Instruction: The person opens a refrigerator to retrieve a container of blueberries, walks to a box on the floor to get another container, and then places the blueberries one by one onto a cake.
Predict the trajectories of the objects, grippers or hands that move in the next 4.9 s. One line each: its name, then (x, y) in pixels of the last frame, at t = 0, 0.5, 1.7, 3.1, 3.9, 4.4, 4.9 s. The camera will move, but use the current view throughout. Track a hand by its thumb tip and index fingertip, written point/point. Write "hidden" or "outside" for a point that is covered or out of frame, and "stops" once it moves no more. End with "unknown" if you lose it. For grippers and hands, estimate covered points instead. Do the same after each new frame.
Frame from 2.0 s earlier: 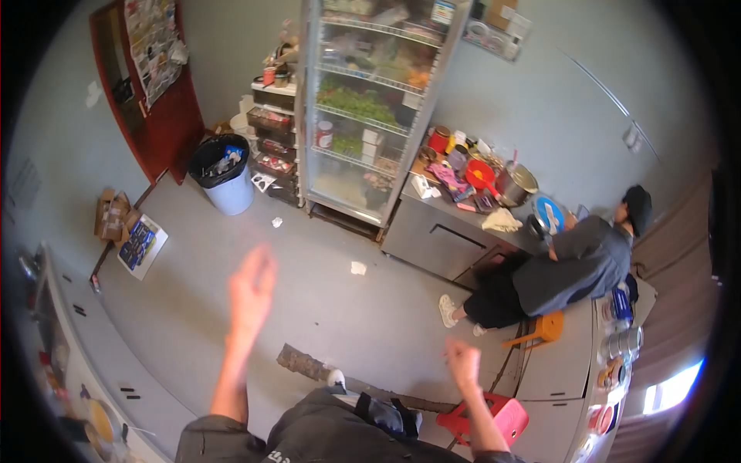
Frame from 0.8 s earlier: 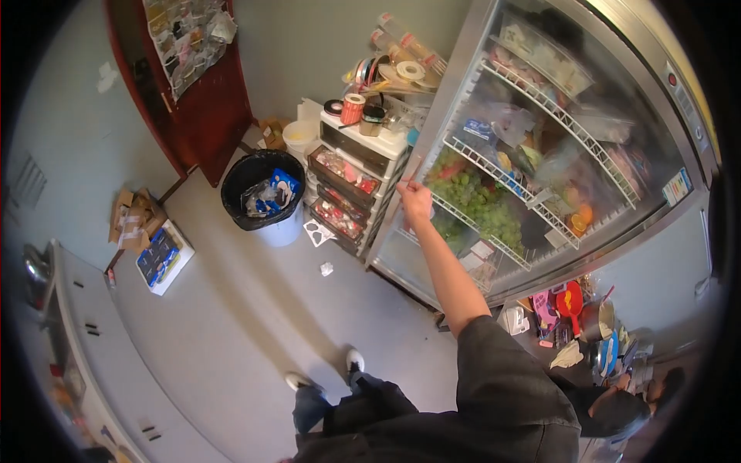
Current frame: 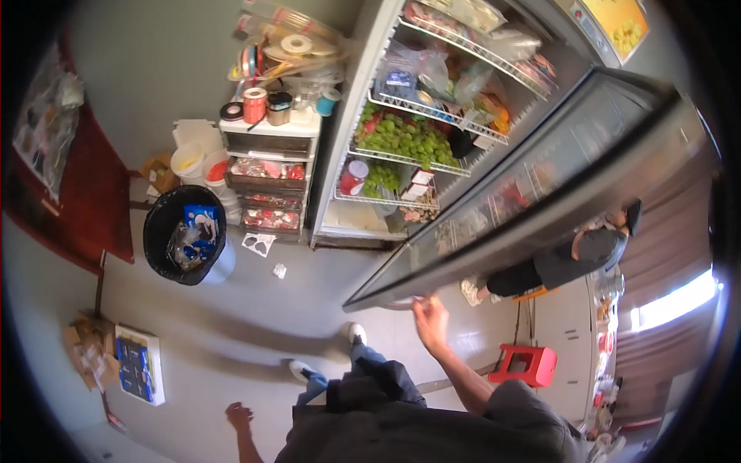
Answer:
glass refrigerator door: (521, 203) (550, 249) (552, 222) stops
left hand: (240, 407)/(240, 403) (295, 345)/(295, 345) (425, 112)/(419, 105) (439, 118)/(439, 113) (436, 115)/(434, 109) (415, 122)/(419, 118) (413, 72)/(412, 52)
right hand: (416, 301)/(421, 304) (507, 334)/(510, 329) (383, 341)/(384, 339) (383, 334)/(383, 333) (395, 340)/(393, 339) (427, 338)/(425, 332) (438, 290)/(435, 285)

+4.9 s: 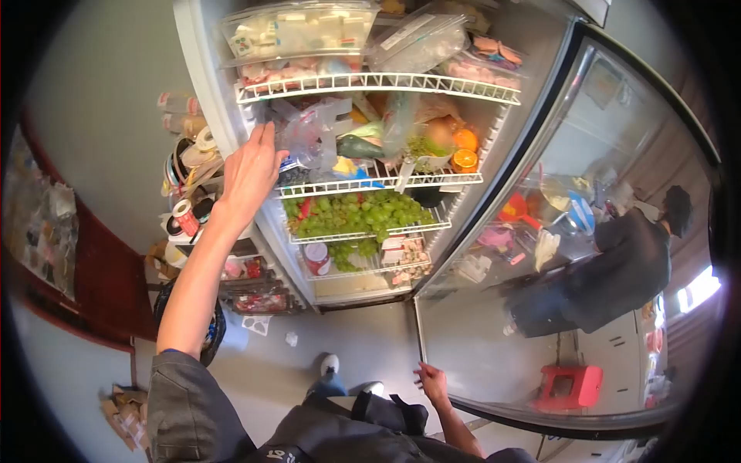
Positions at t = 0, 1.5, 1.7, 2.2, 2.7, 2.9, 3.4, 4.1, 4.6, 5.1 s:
clear plastic blueberry container: (287, 166) (247, 290) (249, 310) (245, 317) (243, 309) (242, 311) (246, 314) (241, 313) stops
crumpled clear plastic bag: (313, 133) (290, 129) (282, 143) (295, 159) (298, 156) (298, 156) (298, 156) (297, 174) (295, 166) (294, 160)
left hand: (281, 151)/(270, 124) (223, 300)/(222, 306) (224, 322)/(224, 328) (224, 326)/(222, 333) (222, 317)/(220, 324) (221, 320)/(219, 325) (227, 322)/(224, 328) (222, 323)/(219, 330) (223, 318)/(221, 324) (222, 318)/(219, 324)
right hand: (420, 371)/(419, 364) (305, 132)/(304, 113) (300, 153)/(285, 143) (312, 136)/(297, 103) (318, 104)/(317, 84) (321, 98)/(328, 89) (315, 116)/(299, 103) (299, 164)/(284, 160) (304, 136)/(297, 132) (301, 129)/(288, 124)

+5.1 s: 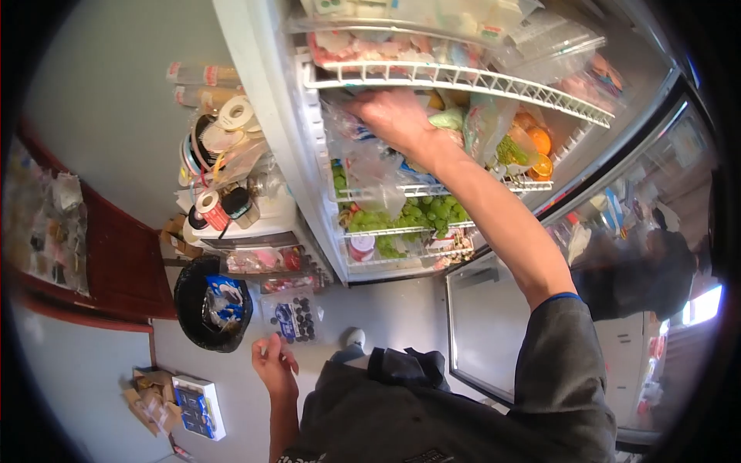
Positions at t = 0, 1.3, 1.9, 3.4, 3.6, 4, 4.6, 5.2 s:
clear plastic blueberry container: (289, 319) (442, 337) (446, 357) (431, 371) (430, 369) (424, 366) (421, 373) (418, 381)
crumpled clear plastic bag: (365, 156) (357, 177) stops
left hand: (274, 338)/(270, 343) (424, 341)/(419, 345) (428, 251)/(432, 239) (378, 218)/(366, 198) (374, 234)/(376, 216) (378, 313)/(382, 302) (383, 355)/(381, 352) (381, 379)/(378, 373)
right hand: (373, 117)/(356, 109) (456, 346)/(447, 336) (458, 363)/(452, 356) (442, 376)/(435, 373) (441, 373)/(434, 371) (435, 371)/(429, 368) (430, 378)/(426, 374) (426, 385)/(422, 382)

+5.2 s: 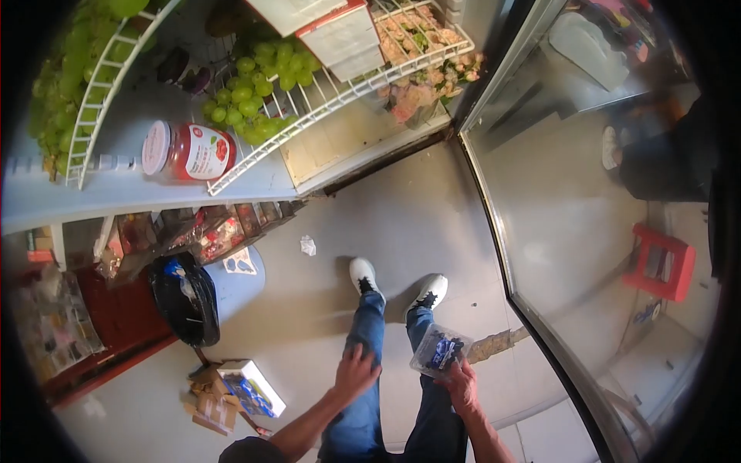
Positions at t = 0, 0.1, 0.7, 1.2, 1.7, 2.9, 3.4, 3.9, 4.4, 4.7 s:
glass refrigerator door: (596, 185) (596, 185) (596, 185) hidden hidden hidden outside hidden (689, 194) (667, 161)
clear plastic blueberry container: (441, 352) (446, 358) (539, 374) (540, 436) (552, 449) outside outside outside (668, 379) (672, 378)
left hand: (375, 361)/(369, 350) (373, 370)/(367, 361) (351, 410)/(348, 399) (306, 420)/(306, 416) (296, 429)/(298, 419) (283, 421)/(281, 413) unknown
right hand: (456, 363)/(452, 350) (460, 368)/(456, 355) (538, 399)/(571, 373) (549, 460)/(605, 421) outside/(615, 428) outside outside unknown

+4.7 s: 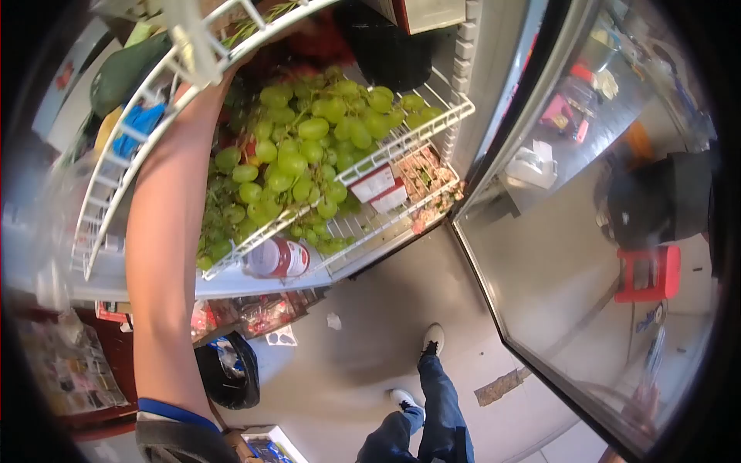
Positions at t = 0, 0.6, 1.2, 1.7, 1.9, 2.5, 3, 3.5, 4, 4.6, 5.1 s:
glass refrigerator door: (591, 220) (595, 225) (644, 256) (343, 233) (592, 229) stops
clear plastic blueberry container: (654, 353) (643, 369) (595, 372) (454, 411) (500, 427) (579, 457) outside hidden hidden hidden hidden
left hand: (306, 41)/(299, 22) (308, 47)/(307, 29) (319, 435)/(321, 422) outside outside outside/(384, 462) (529, 457)/(521, 453) (578, 420)/(571, 416) (628, 407)/(619, 408) (654, 390)/(649, 390) (644, 366)/(639, 367)
right hand: (648, 400)/(655, 385) (640, 407)/(646, 392) (569, 449)/(579, 432) outside outside unknown

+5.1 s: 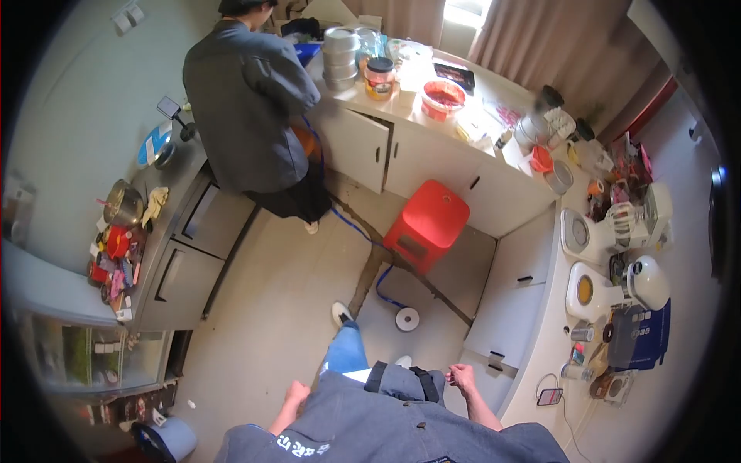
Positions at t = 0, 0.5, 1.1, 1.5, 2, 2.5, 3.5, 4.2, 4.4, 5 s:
left hand: (305, 387)/(305, 387) (262, 344)/(266, 344) (269, 338)/(273, 340) (357, 399)/(366, 394) (350, 442)/(350, 437) outside outside outside outside outside
right hand: (451, 368)/(447, 370) (402, 301)/(401, 307) (375, 262)/(381, 267) (305, 252)/(310, 254) (242, 375)/(247, 375) (218, 422)/(222, 419) outside outside outside outside

